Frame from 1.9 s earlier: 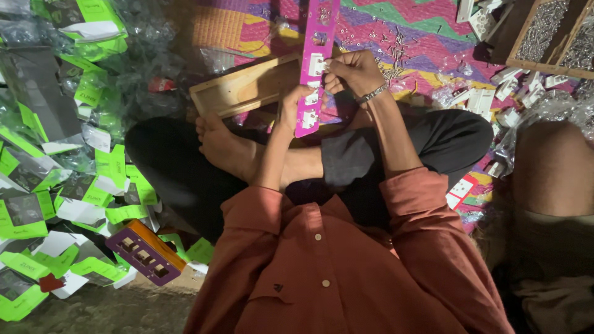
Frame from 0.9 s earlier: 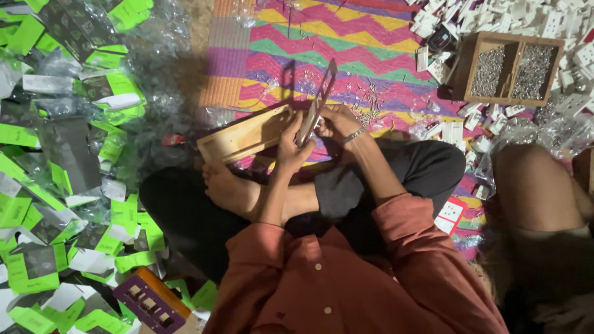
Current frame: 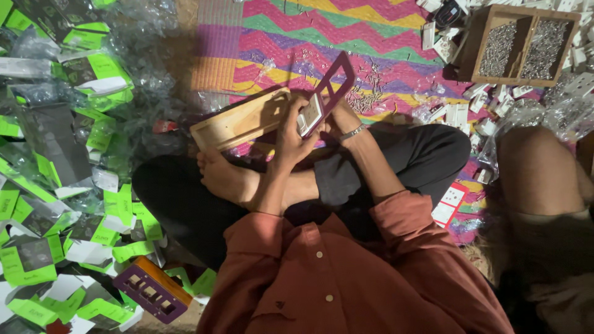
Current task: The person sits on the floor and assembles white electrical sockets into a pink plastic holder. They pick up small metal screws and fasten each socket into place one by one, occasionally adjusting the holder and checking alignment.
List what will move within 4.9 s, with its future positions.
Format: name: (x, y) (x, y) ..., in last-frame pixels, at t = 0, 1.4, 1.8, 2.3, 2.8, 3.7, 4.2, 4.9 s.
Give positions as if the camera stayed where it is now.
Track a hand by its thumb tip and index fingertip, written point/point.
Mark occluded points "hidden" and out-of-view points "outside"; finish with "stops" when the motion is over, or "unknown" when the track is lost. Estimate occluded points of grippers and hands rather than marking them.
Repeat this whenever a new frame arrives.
pink plastic holder plate with white sockets: (325, 96) (325, 98) (321, 98) (319, 96) (314, 96) (316, 99) (314, 96) (313, 89)
left hand: (317, 127)/(309, 102) (312, 127)/(306, 101) (310, 127)/(304, 101) (311, 127)/(305, 102) (306, 129)/(295, 102) (306, 129)/(298, 102) (305, 129)/(298, 102) (306, 127)/(307, 109)

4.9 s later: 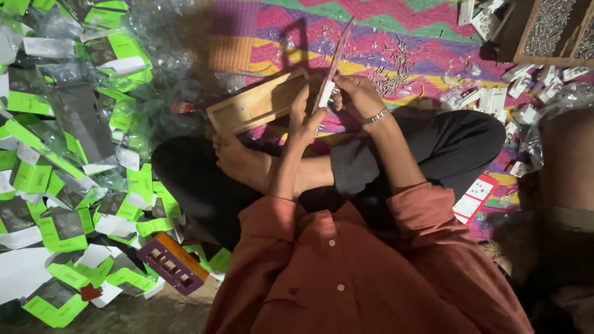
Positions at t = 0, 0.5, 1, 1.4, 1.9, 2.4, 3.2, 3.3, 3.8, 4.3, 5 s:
pink plastic holder plate with white sockets: (332, 69) (332, 74) (334, 75) (336, 73) (335, 72) (335, 72) (323, 78) (325, 79) (321, 83) (317, 89) (301, 95)
left hand: (324, 110)/(325, 90) (324, 110)/(319, 83) (325, 111)/(318, 85) (324, 110)/(311, 82) (325, 111)/(315, 83) (325, 109)/(315, 82) (314, 102)/(337, 97) (316, 101)/(338, 99) (309, 101)/(335, 99) (305, 101)/(335, 97) (293, 108)/(317, 106)
right hand: (337, 76)/(334, 91) (339, 81)/(338, 88) (340, 78)/(335, 83) (337, 80)/(336, 90) (337, 80)/(334, 90) (338, 78)/(335, 86) (338, 78)/(342, 83) (338, 77)/(343, 84) (339, 85)/(333, 86) (334, 95)/(328, 94) (319, 102)/(317, 94)

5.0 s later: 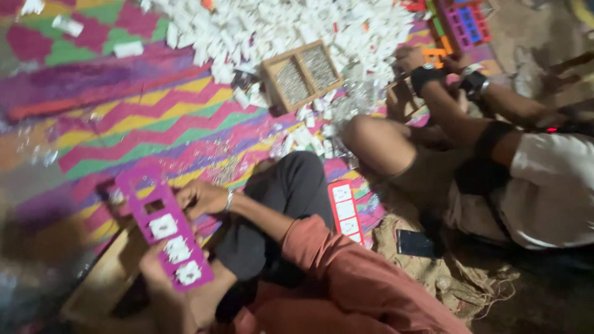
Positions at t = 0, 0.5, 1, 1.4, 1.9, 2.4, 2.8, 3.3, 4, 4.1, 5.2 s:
pink plastic holder plate with white sockets: (163, 225) (151, 226) (166, 212) (167, 210) (173, 207) (168, 209) (168, 208) (151, 224) (177, 208) (178, 206) (181, 200)
left hand: (162, 240)/(186, 221) (151, 238)/(175, 217) (175, 233)/(180, 219) (174, 225)/(187, 210) (178, 223)/(189, 212) (174, 221)/(185, 206) (172, 222)/(183, 209) (157, 246)/(177, 218) (178, 232)/(202, 207) (179, 230)/(204, 206) (182, 220)/(203, 200)
right hand: (178, 221)/(171, 217) (186, 211)/(175, 195) (215, 170)/(217, 161) (210, 151)/(210, 144) (203, 160)/(197, 154) (190, 175)/(190, 162) (190, 169)/(190, 160) (184, 197)/(179, 189) (190, 206)/(185, 206) (191, 204)/(188, 205) (195, 198)/(191, 199)

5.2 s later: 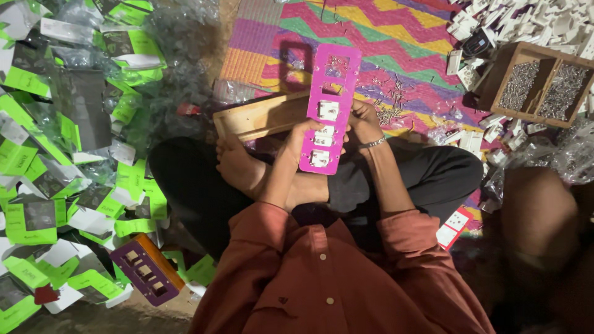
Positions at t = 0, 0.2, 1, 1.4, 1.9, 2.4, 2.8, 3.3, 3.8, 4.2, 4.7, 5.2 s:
pink plastic holder plate with white sockets: (329, 109) (331, 109) (332, 110) (327, 107) (315, 100) (314, 100) (320, 104) stops
left hand: (319, 124)/(343, 123) (320, 124)/(344, 123) (322, 126)/(345, 128) (320, 125)/(340, 125) (315, 121)/(321, 116) (315, 119)/(316, 107) (317, 122)/(329, 119) (318, 122)/(334, 124) (313, 119)/(326, 118) (313, 118)/(323, 120) stops
right hand: (339, 116)/(338, 114) (340, 117)/(337, 115) (341, 114)/(339, 118) (345, 107)/(342, 115) (394, 90)/(394, 87) (363, 100)/(366, 90) (359, 100)/(365, 95) (337, 111)/(339, 108) (334, 108)/(336, 103) (335, 111)/(337, 102) (333, 112)/(337, 105) (338, 113)/(339, 99)

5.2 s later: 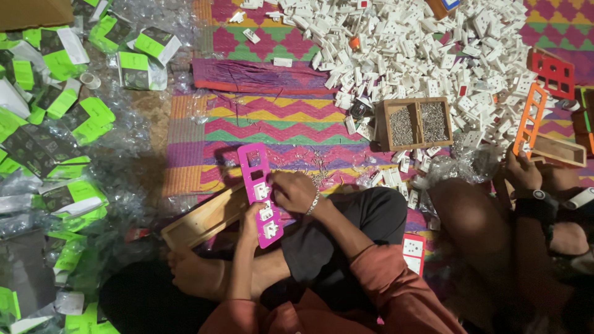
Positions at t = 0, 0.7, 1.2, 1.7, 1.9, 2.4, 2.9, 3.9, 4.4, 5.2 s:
right hand: (275, 193)/(272, 182) (275, 197)/(272, 186) (270, 193)/(270, 185) (268, 200)/(272, 197) (272, 195)/(273, 187) stops

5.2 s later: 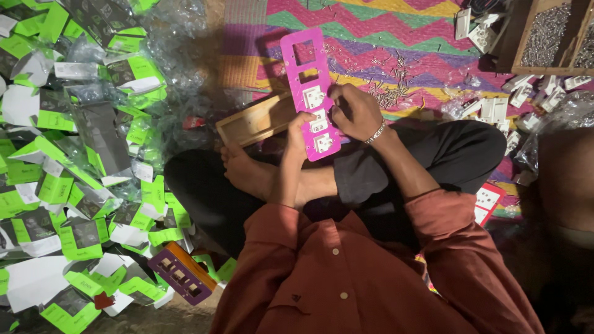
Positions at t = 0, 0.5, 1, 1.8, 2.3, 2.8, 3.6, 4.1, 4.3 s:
pink plastic holder plate with white sockets: (311, 95) (315, 97) (321, 100) (323, 102) (323, 99) (316, 100) (320, 98) stops
left hand: (310, 114)/(320, 108) (314, 116)/(324, 113) (320, 124)/(320, 111) (321, 127)/(322, 114) (322, 125)/(321, 109) (327, 120)/(306, 91) (336, 117)/(310, 86) stops
right hand: (334, 109)/(333, 94) (332, 106)/(331, 94) (332, 109)/(335, 97) (334, 112)/(335, 100) (336, 110)/(336, 98) (386, 85)/(389, 74) (385, 90)/(392, 86) (387, 92)/(395, 85) (400, 87)/(402, 81)

